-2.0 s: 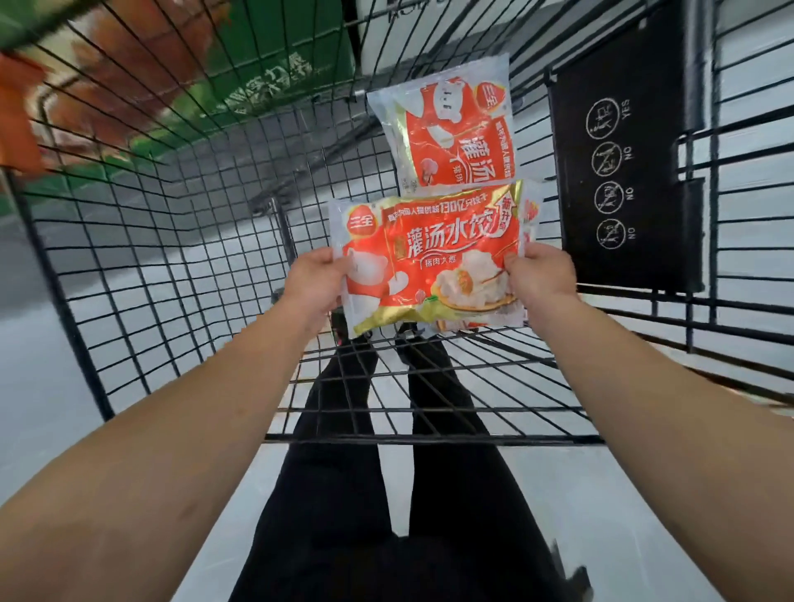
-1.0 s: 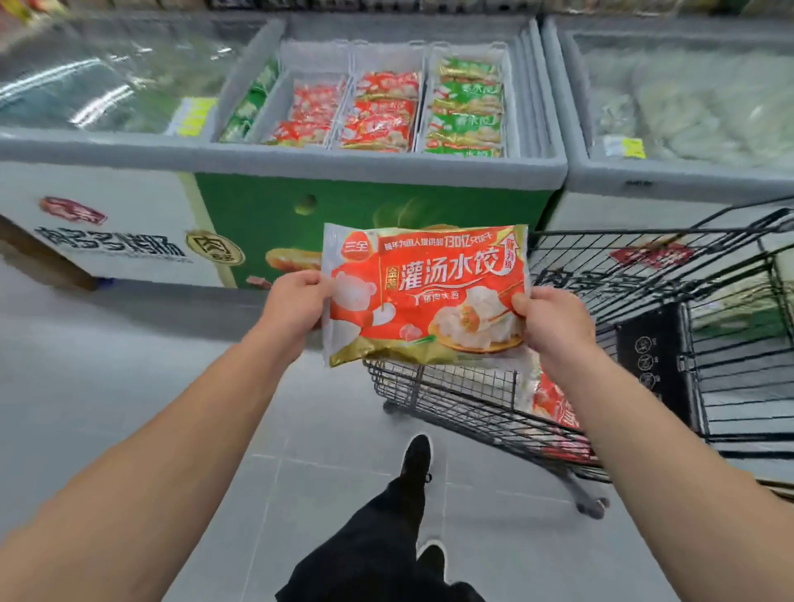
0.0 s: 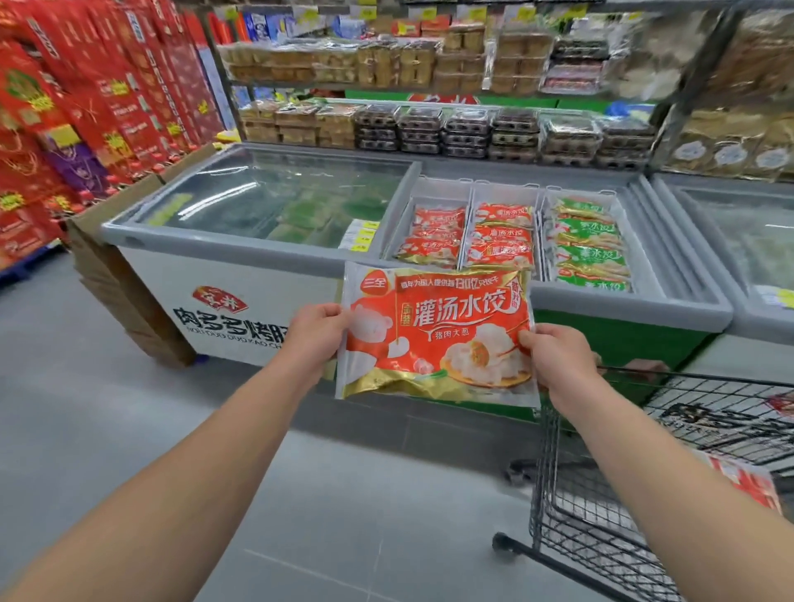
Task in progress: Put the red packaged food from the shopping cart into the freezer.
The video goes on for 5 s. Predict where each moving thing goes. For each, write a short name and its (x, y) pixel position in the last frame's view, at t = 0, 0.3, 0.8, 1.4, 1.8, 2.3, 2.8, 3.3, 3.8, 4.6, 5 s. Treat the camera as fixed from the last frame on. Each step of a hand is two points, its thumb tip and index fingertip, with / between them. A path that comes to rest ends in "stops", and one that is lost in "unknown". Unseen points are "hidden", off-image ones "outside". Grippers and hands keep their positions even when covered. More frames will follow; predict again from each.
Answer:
red dumpling bag with gold trim: (438, 333) (422, 308) (427, 255) (438, 231) (446, 226) (439, 218) (439, 215) (429, 220) (429, 220) hidden hidden
left hand: (352, 314)/(362, 325) (353, 282)/(359, 289) (376, 232)/(383, 236) (405, 211)/(405, 210) (429, 201)/(429, 204) (429, 200)/(431, 199) (434, 195)/(430, 202) (425, 186)/(424, 190) (448, 233)/(451, 231) (610, 466)/(622, 446) (674, 497)/(674, 473)
right hand: (519, 328)/(508, 335) (483, 303)/(473, 304) (469, 239)/(462, 240) (465, 212)/(463, 211) (468, 206)/(466, 208) (448, 202)/(450, 204) (453, 201)/(457, 207) (447, 192)/(454, 197) (485, 253)/(499, 254) (701, 572)/(727, 565) (787, 587)/outside

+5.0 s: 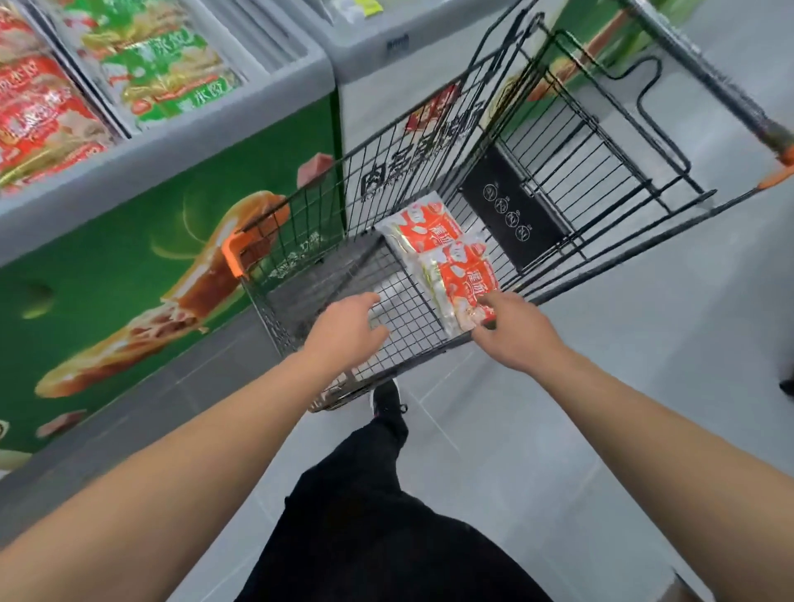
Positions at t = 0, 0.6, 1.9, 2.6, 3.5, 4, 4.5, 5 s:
red dumpling bag with clear edges: (460, 285) (460, 285) (461, 280) (431, 285) (411, 236) (403, 273) (273, 443) outside
left hand: (384, 325)/(375, 293) (423, 275)/(407, 261) (435, 253)/(423, 245) (394, 291)/(393, 291) (358, 255)/(366, 262) (326, 331)/(344, 326) outside/(161, 570) outside
right hand: (476, 328)/(482, 304) (488, 262)/(483, 250) (449, 239)/(449, 244) (462, 255)/(458, 259) (468, 208)/(463, 208) (461, 203)/(458, 211) (343, 288)/(342, 305) (15, 429)/outside

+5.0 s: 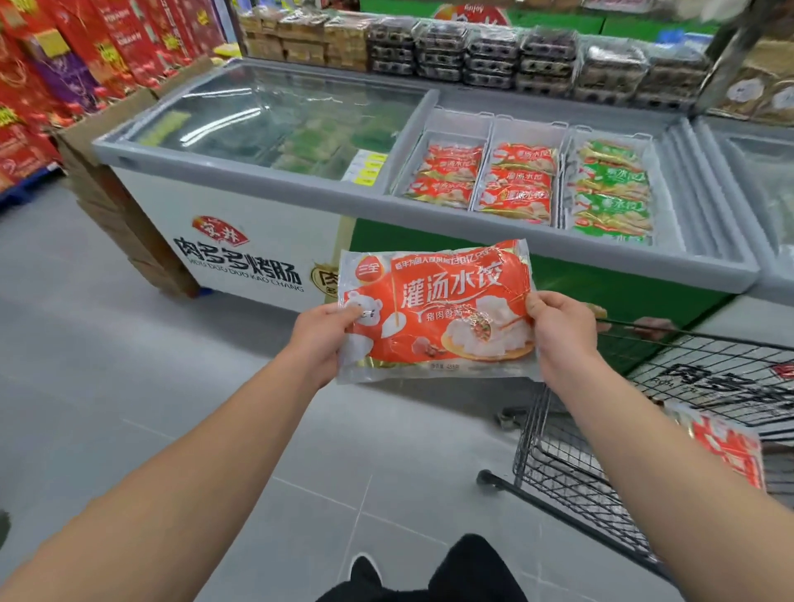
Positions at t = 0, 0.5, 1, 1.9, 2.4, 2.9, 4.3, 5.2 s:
red dumpling bag with clear edges: (439, 312) (417, 244) (423, 193) (469, 143) (458, 137) (452, 144) (452, 144) hidden
left hand: (365, 310)/(364, 313) (358, 225)/(365, 226) (377, 162)/(382, 162) (447, 110)/(447, 112) (453, 109)/(445, 113) (451, 101)/(444, 108) (468, 267)/(478, 258) (664, 408)/(660, 394)
right hand: (526, 294)/(518, 296) (477, 220)/(470, 218) (466, 168)/(462, 167) (498, 121)/(495, 130) (480, 118)/(480, 130) (474, 109)/(479, 116) (517, 305)/(536, 301) (717, 458)/(729, 460)

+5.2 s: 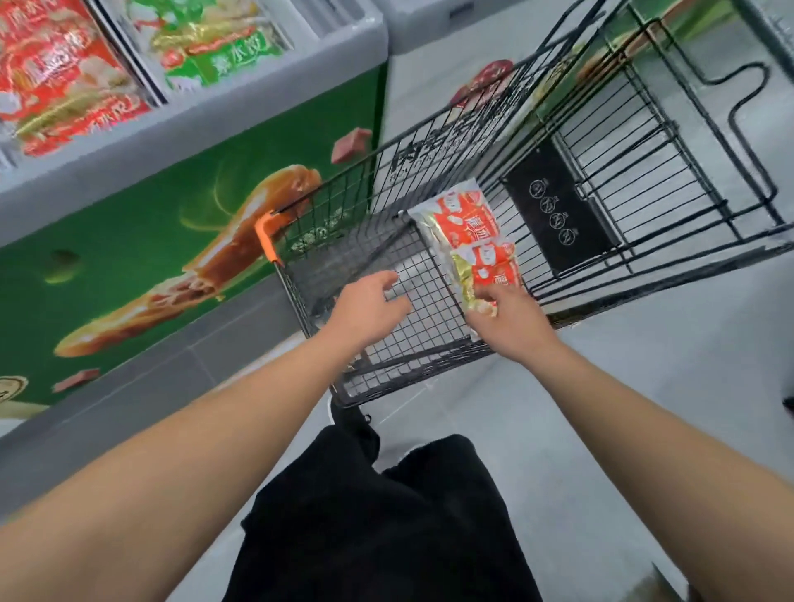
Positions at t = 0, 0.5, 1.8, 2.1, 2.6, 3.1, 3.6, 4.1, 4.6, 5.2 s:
red dumpling bag with gold trim: (488, 273) (488, 273) (456, 290) (423, 299) (396, 321) (395, 320) (415, 298) (388, 314) (326, 375) (84, 471)
left hand: (407, 299)/(397, 273) (431, 271)/(418, 257) (439, 276)/(443, 286) (401, 299)/(408, 296) (364, 323)/(358, 327) (358, 326)/(360, 321) (356, 302)/(351, 319) (300, 343)/(307, 339) (194, 462)/(209, 451) outside
right hand: (469, 314)/(476, 296) (478, 280)/(477, 268) (461, 249)/(451, 240) (456, 286)/(453, 282) (440, 309)/(443, 301) (435, 305)/(433, 307) (476, 277)/(475, 286) (477, 273)/(472, 279) (429, 295)/(416, 310) (191, 327)/(179, 359)

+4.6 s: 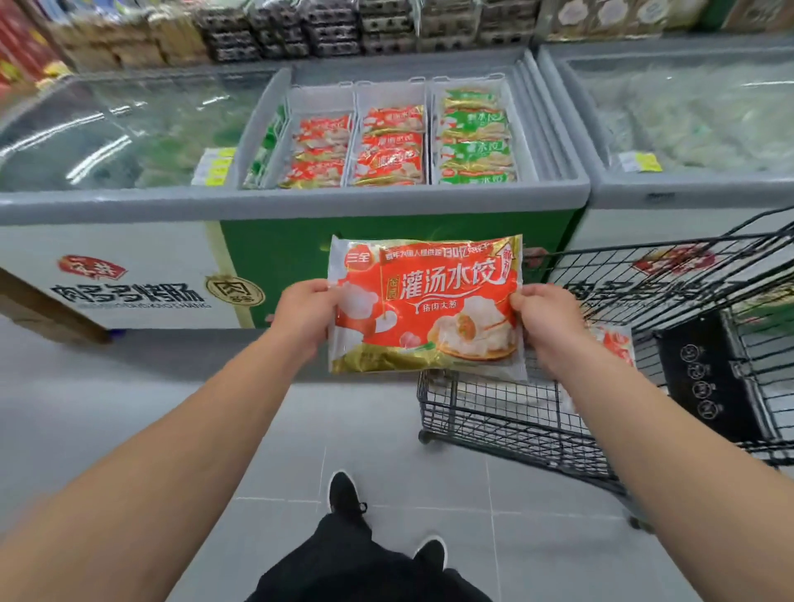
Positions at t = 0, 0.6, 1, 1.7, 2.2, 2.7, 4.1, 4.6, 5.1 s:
red dumpling bag with gold trim: (427, 305) (315, 276) (255, 238) (292, 168) (303, 123) (303, 167) (294, 185) stops
left hand: (348, 297)/(355, 299) (226, 276)/(235, 278) (175, 232)/(180, 235) (239, 157)/(238, 155) (265, 105)/(261, 99) (281, 143)/(279, 146) (276, 161)/(277, 156) (287, 217)/(294, 206) (403, 317)/(405, 303)
right hand: (512, 298)/(499, 300) (386, 242)/(374, 249) (313, 205)/(301, 212) (330, 142)/(321, 146) (337, 108)/(329, 107) (327, 151)/(321, 150) (312, 170)/(320, 164) (343, 239)/(358, 229) (488, 370)/(497, 355)

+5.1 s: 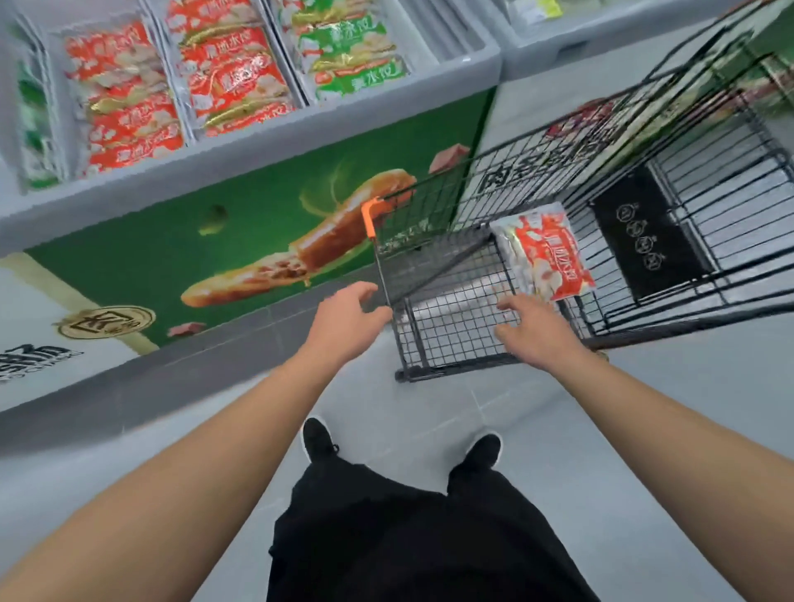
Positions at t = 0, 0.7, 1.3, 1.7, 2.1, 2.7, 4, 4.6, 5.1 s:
red dumpling bag with clear edges: (543, 254) (543, 254) (543, 254) (543, 251) (520, 264) (499, 293) (506, 272) (464, 302) (255, 319)
left hand: (387, 307)/(376, 284) (536, 259)/(517, 252) (544, 251)/(530, 253) (543, 244)/(521, 256) (525, 266)/(521, 270) (465, 280)/(455, 282) (438, 289)/(451, 294) (360, 367)/(381, 375) (108, 397)/(124, 397)
right hand: (499, 327)/(498, 304) (606, 280)/(603, 268) (587, 264)/(586, 261) (562, 254)/(564, 244) (545, 267)/(547, 243) (541, 299)/(547, 294) (582, 242)/(581, 254) (564, 245)/(566, 260) (337, 261)/(325, 274)

